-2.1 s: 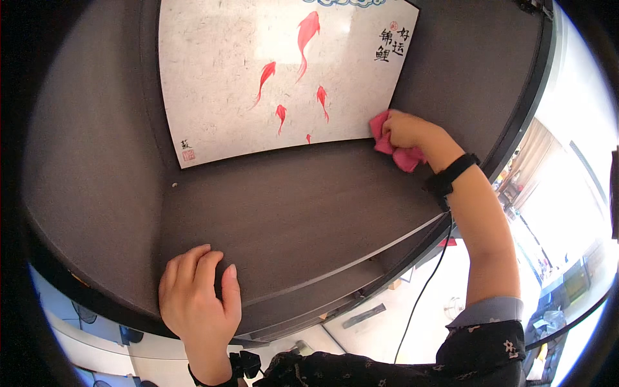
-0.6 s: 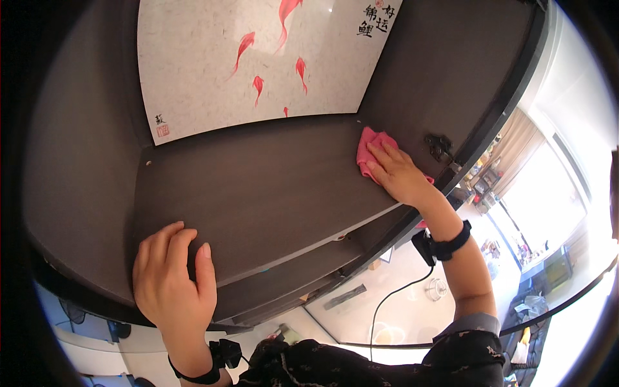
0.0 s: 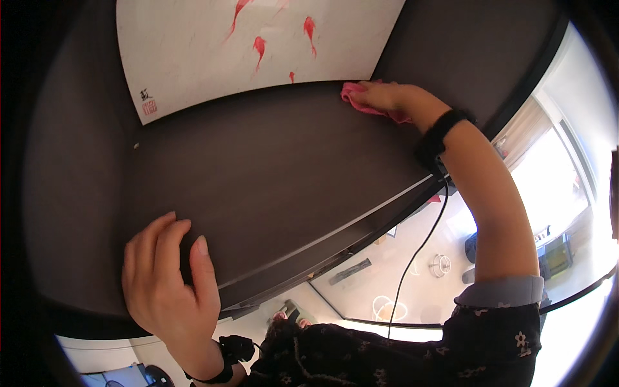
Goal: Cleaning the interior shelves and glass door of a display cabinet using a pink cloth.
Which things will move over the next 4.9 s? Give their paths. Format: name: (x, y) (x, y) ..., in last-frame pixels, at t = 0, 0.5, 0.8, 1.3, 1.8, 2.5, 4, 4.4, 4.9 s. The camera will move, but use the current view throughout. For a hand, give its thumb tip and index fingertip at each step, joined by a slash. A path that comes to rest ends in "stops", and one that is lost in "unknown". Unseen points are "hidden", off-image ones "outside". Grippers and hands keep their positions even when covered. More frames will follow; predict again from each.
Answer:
pink cloth: (366, 99) (299, 112) (210, 145) (144, 169) (260, 220) (395, 165) (299, 122) (145, 163) (169, 214)
left hand: (194, 240)/(182, 226) (195, 231)/(182, 222) (202, 233)/(188, 228) (193, 232)/(169, 228) (195, 248)/(163, 210) (196, 244)/(173, 226) (210, 263)/(172, 210) (196, 352)/(170, 300) (190, 360)/(175, 344)
right hand: (349, 98)/(360, 85) (264, 104)/(284, 113) (191, 148)/(206, 156) (153, 202)/(140, 182) (291, 248)/(260, 229) (398, 181)/(403, 160) (297, 137)/(296, 132) (150, 182)/(153, 182) (160, 205)/(149, 195)

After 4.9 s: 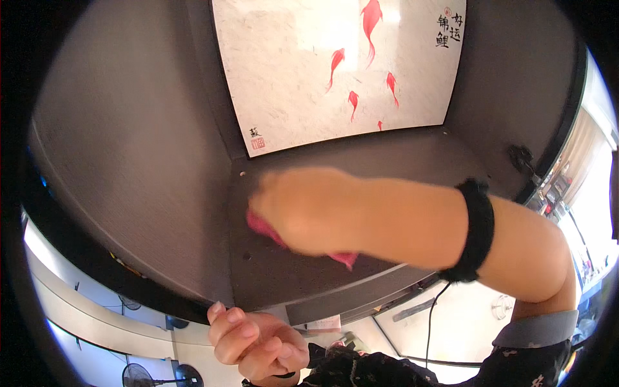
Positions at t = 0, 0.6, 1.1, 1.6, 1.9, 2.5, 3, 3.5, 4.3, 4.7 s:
pink cloth: (280, 234) (236, 169) (278, 191) (259, 190) (275, 205) (268, 185) (263, 264) (477, 169) (320, 376) (467, 190)
left hand: (282, 349)/(276, 333) (301, 312)/(303, 304) (294, 297)/(303, 283) (297, 288)/(307, 275) (291, 288)/(299, 276) (299, 300)/(310, 292) (278, 343)/(262, 300) (199, 352)/(168, 324) outside/(178, 351) (318, 297)/(306, 271)
right hand: (275, 226)/(263, 217) (222, 145)/(223, 129) (254, 184)/(257, 175) (231, 165)/(236, 161) (250, 193)/(239, 192) (270, 207)/(266, 194) (302, 293)/(278, 291) (481, 183)/(474, 165) outside/(321, 379) (471, 194)/(468, 177)

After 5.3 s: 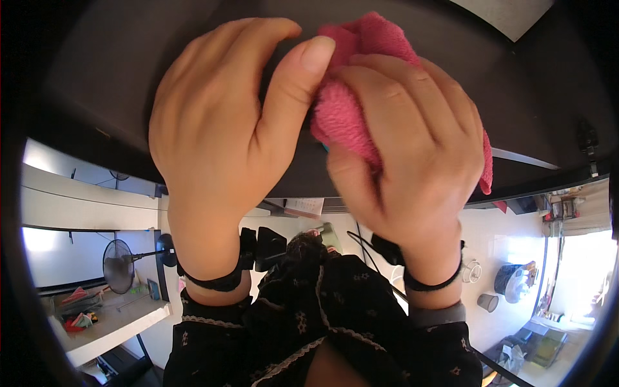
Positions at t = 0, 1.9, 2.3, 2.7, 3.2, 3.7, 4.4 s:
pink cloth: (372, 87) (536, 98) (537, 91) (446, 60) stops
left hand: (315, 44)/(294, 28) (333, 70)/(299, 38) (333, 65)/(300, 34) (323, 65)/(290, 35) (312, 63)/(279, 37) unknown
right hand: (360, 123)/(359, 69) (538, 101)/(533, 84) (534, 91)/(529, 75) (462, 71)/(450, 50) (451, 67)/(441, 37) (452, 69)/(443, 40) (451, 69)/(443, 42)

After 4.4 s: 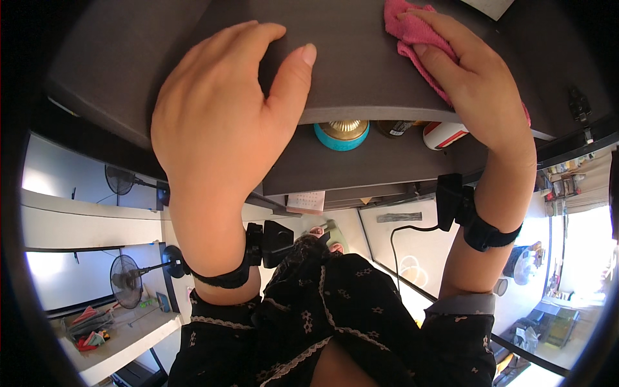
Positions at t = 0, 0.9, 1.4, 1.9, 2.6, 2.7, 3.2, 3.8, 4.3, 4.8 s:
pink cloth: (419, 37) (416, 36) (425, 33) (506, 59) (369, 310) (492, 239) (469, 93) (522, 82) (570, 61) (584, 134)
right hand: (427, 47)/(418, 23) (429, 48)/(417, 16) (441, 43)/(429, 15) (507, 58)/(502, 45) (382, 298)/(373, 273) (511, 236)/(519, 195) (432, 100)/(445, 78) (542, 67)/(545, 63) (569, 77)/(567, 70) (594, 117)/(595, 105)

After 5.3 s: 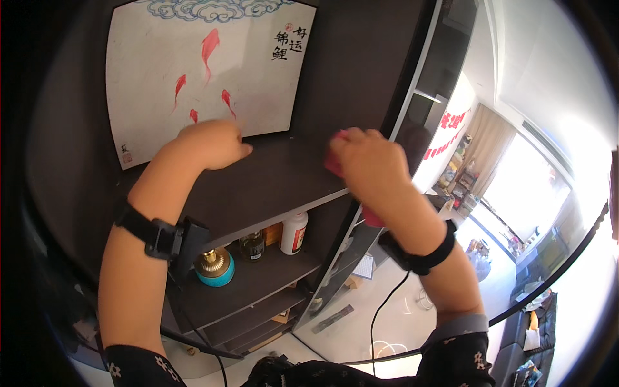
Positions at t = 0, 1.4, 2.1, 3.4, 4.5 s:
pink cloth: (343, 164) (364, 165) (332, 146) outside (397, 57)
left hand: (245, 149)/(230, 145) (244, 173)/(237, 170) (246, 173)/(240, 173) (245, 174)/(242, 174) (288, 165)/(281, 146)
right hand: (350, 166)/(340, 151) (363, 157)/(362, 150) (332, 135)/(327, 131) outside (401, 71)/(396, 56)

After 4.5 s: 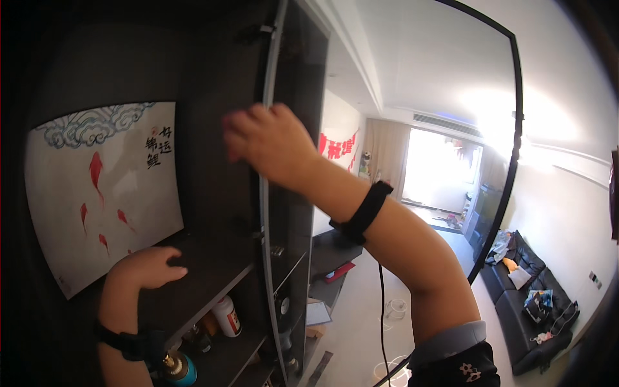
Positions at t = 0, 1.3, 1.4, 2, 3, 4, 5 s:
pink cloth: (235, 137) (290, 27) (295, 25) (497, 97) (484, 140) (450, 174) (379, 197)
left hand: (185, 268)/(176, 250) (264, 222)/(251, 207) (264, 222)/(251, 207) (258, 218)/(247, 204) (255, 215)/(245, 202) (254, 218)/(244, 204) (251, 208)/(245, 204)
right hand: (243, 150)/(235, 137) (291, 26)/(280, 9) (302, 23)/(293, 6) (501, 83)/(502, 69) (482, 128)/(485, 108) (444, 199)/(447, 168) (383, 220)/(379, 193)

